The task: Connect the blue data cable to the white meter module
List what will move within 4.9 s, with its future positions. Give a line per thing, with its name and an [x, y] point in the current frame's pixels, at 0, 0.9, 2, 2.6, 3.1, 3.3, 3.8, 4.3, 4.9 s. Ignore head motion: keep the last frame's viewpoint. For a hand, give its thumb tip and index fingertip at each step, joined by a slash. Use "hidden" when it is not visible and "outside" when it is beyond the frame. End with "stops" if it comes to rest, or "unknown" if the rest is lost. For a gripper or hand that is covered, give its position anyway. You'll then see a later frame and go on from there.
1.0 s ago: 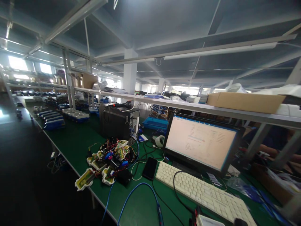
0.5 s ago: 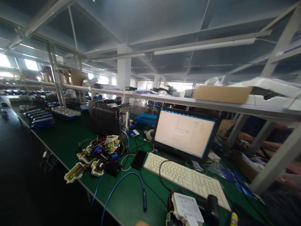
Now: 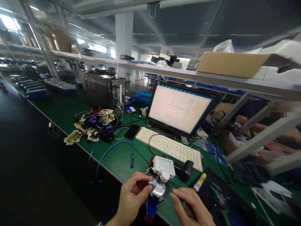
small light-blue plastic seal: [153, 183] [135, 176] hidden hidden hidden hidden [123, 171] [130, 172] [155, 192]
thin green seal wire: hidden [140, 183] [133, 184] [160, 202] [160, 200] [147, 195] [126, 174] [132, 175] [161, 198]
left hand: [151, 186]/[151, 181] [136, 181]/[134, 177] [133, 182]/[133, 179] [158, 205]/[159, 207] [152, 197]/[153, 199] [140, 186]/[141, 186] [124, 174]/[123, 168] [130, 177]/[129, 170] [155, 197]/[155, 189]
right hand: [172, 192]/[172, 196] [138, 186]/[138, 191] [132, 184]/[133, 188] [163, 205]/[162, 211] [167, 203]/[167, 210] [155, 193]/[156, 199] [130, 174]/[129, 175] [134, 178]/[135, 179] [164, 202]/[165, 204]

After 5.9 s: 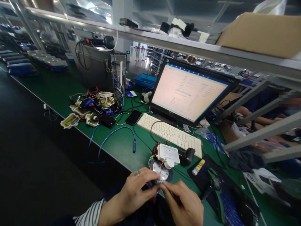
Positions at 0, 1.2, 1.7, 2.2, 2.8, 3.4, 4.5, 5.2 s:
small light-blue plastic seal: [159, 181] [149, 177] [193, 197] [191, 191] [141, 170] [138, 171] [172, 188] [142, 176]
thin green seal wire: hidden hidden [179, 184] [199, 195] [136, 168] [135, 169] [179, 188] [151, 171]
left hand: [159, 186]/[160, 178] [141, 175]/[143, 176] [150, 177]/[155, 181] [142, 169]/[146, 164] [132, 169]/[133, 168] [126, 170]/[128, 164] [174, 195]/[176, 184] [143, 181]/[144, 172]
right hand: [162, 187]/[162, 185] [146, 178]/[145, 172] [186, 193]/[189, 190] [183, 190]/[190, 186] [138, 175]/[142, 166] [134, 175]/[138, 168] [170, 192]/[169, 179] [161, 168]/[156, 179]

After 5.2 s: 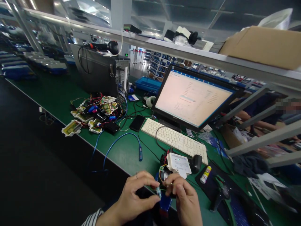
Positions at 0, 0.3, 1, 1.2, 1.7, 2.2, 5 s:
small light-blue plastic seal: [159, 191] [165, 207] [168, 206] [181, 220] outside hidden [135, 156]
thin green seal wire: [166, 185] [167, 190] [171, 204] hidden hidden hidden hidden
left hand: [160, 197]/[160, 187] [146, 191]/[149, 186] [163, 207]/[165, 203] outside/[182, 210] outside [182, 210]/[188, 208] [136, 155]/[132, 151]
right hand: [178, 183]/[172, 194] [179, 178]/[173, 193] [186, 189]/[179, 198] [192, 200]/[188, 213] [218, 225]/outside [203, 211]/[201, 224] unknown

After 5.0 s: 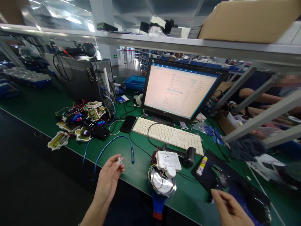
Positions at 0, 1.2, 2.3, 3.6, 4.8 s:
left hand: [119, 160]/[119, 156] [123, 164]/[123, 159] [127, 167]/[126, 161] [119, 159]/[119, 155] [124, 157]/[124, 152]

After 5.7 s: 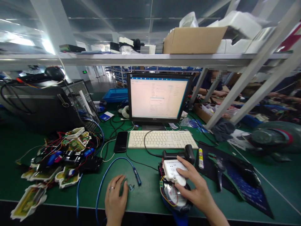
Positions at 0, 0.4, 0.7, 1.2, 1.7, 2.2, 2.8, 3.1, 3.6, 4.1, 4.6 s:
blue data cable: [108, 168] [108, 168] [108, 168] [108, 168] [108, 168] [108, 168] [108, 168] [108, 168] [112, 169] [109, 168] [139, 150]
small light-blue plastic seal: [131, 187] [131, 187] [131, 187] [131, 187] [131, 187] [128, 180] [144, 154] [144, 154] [144, 154] [144, 154] hidden
left hand: [126, 183]/[125, 177] [126, 183]/[124, 177] [122, 184]/[123, 178] [125, 188]/[125, 182] [130, 194]/[132, 188] [121, 179]/[127, 177] [139, 175]/[134, 177] [135, 183]/[126, 179] [142, 182]/[128, 174] [137, 175]/[125, 168] [166, 154]/[153, 148]
right hand: [177, 181]/[177, 172] [176, 181]/[177, 173] [177, 182]/[178, 173] [178, 184]/[178, 175] [179, 184]/[179, 174] [178, 182]/[178, 173] [177, 182]/[179, 173] [178, 184]/[180, 174] [178, 183]/[180, 173] [178, 183]/[179, 172] [177, 182]/[181, 164]

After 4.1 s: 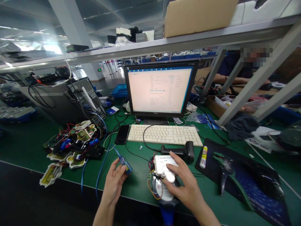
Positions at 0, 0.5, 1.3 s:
blue data cable: [105, 156] [129, 143] [136, 134]
left hand: [126, 165]/[120, 158] [150, 148]/[144, 141] [161, 156]/[160, 143]
right hand: [166, 177]/[167, 167] [165, 176]/[170, 159] [165, 177]/[170, 161]

